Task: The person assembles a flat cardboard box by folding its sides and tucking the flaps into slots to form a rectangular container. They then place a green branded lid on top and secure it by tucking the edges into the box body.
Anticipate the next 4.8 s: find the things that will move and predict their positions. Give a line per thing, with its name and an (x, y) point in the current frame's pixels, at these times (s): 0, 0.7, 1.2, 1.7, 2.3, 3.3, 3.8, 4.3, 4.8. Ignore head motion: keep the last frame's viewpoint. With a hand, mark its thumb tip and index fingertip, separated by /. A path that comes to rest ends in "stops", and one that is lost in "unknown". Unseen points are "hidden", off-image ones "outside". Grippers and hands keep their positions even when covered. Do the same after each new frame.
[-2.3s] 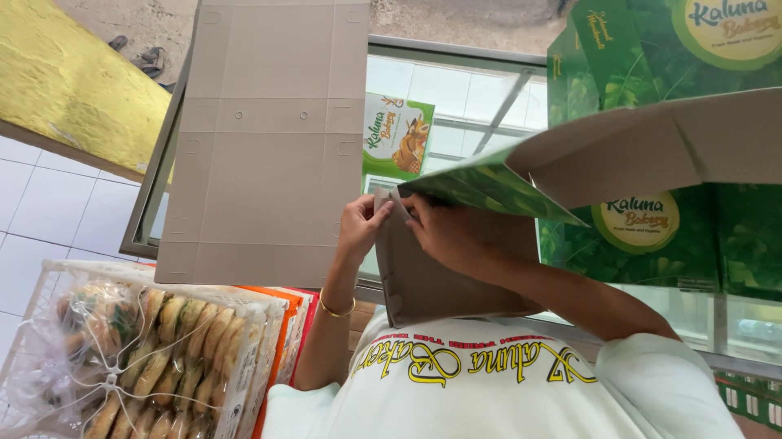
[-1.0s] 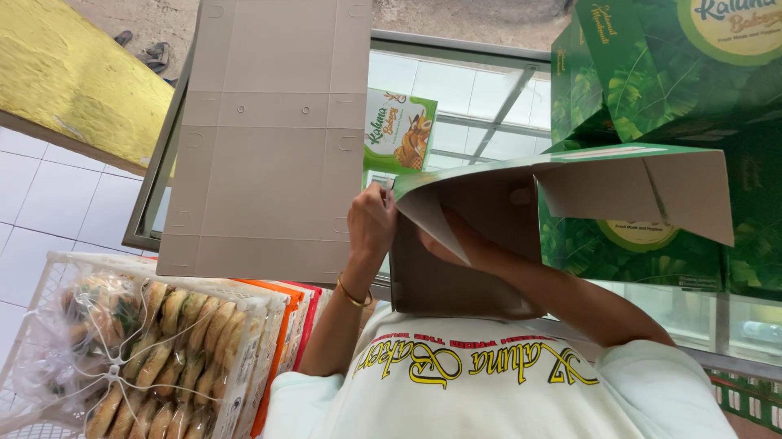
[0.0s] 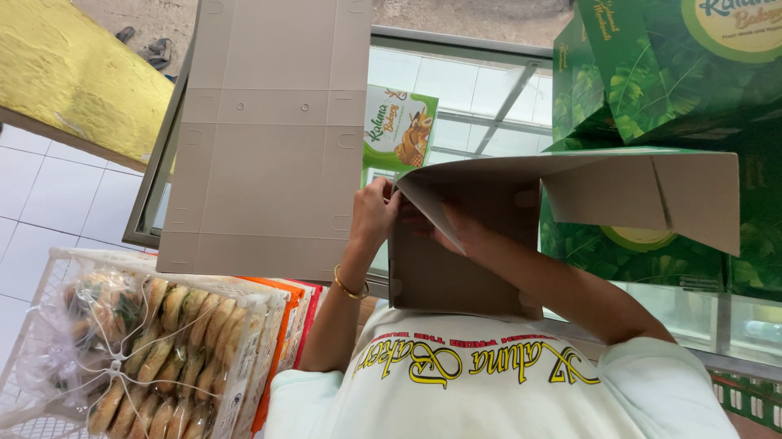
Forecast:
green Kaluna Bakery cardboard box with hinged lid: (501, 213) (507, 212) (512, 225) (512, 201) (499, 198) (507, 210) (513, 216) stops
left hand: (402, 189)/(394, 191) (404, 190)/(398, 193) (450, 236)/(413, 182) (438, 197)/(435, 160) (392, 190)/(390, 179) (415, 221)/(412, 213) (450, 242)/(419, 213) (418, 229)/(411, 230) (434, 227)/(419, 215)
right hand: (424, 198)/(407, 200) (428, 212)/(422, 200) (430, 291)/(448, 216) (424, 217)/(433, 201) (425, 206)/(435, 200) (431, 242)/(439, 241) (445, 232)/(442, 222) (456, 234)/(459, 224) (448, 228)/(448, 210)

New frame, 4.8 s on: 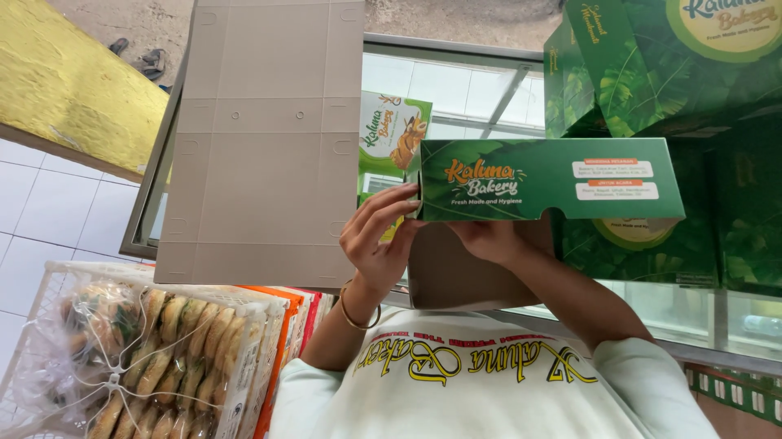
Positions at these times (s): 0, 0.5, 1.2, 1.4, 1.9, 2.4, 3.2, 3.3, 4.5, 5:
green Kaluna Bakery cardboard box with hinged lid: (507, 210) (478, 204) (508, 147) (472, 133) (467, 139) (463, 136) (458, 152) (455, 156) (510, 176) (469, 183)
left hand: (429, 214)/(414, 203) (382, 169)/(373, 147) (467, 98)/(420, 39) (514, 191)/(497, 102) (436, 147)/(447, 138) (506, 193)/(520, 178) (515, 217)/(518, 196) (514, 222)/(516, 196) (433, 181)/(427, 186) (335, 179)/(378, 155)
right hand: (445, 219)/(444, 202) (495, 214)/(494, 200) (553, 184)/(626, 180) (534, 182)/(554, 172) (565, 193)/(559, 172) (551, 181)/(558, 180) (537, 203)/(543, 197) (532, 203)/(540, 200) (613, 150)/(671, 124) (556, 206)/(555, 189)

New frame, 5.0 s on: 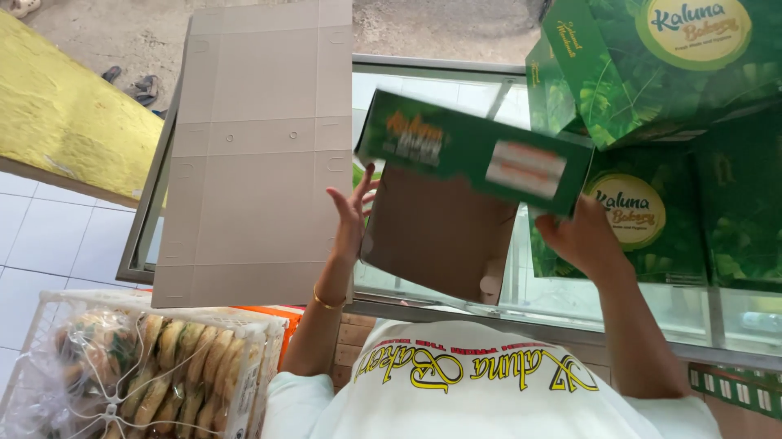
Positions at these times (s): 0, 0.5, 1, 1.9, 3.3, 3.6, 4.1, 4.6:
green Kaluna Bakery cardboard box with hinged lid: (458, 193) (437, 231) (437, 230) (448, 227) (440, 221) stops
left hand: (328, 193)/(370, 169) (332, 183)/(366, 176) (372, 213)/(360, 179) (356, 227)/(356, 199) (392, 240)/(361, 201) (420, 211)/(389, 163) (424, 207)/(381, 165) (427, 214)/(382, 168)
right hand: (543, 213)/(541, 196) (517, 260)/(519, 229) (517, 246)/(511, 213) (517, 252)/(526, 206) (491, 267)/(517, 222) (455, 223)/(483, 169) (447, 209)/(480, 165) (444, 216)/(482, 172)

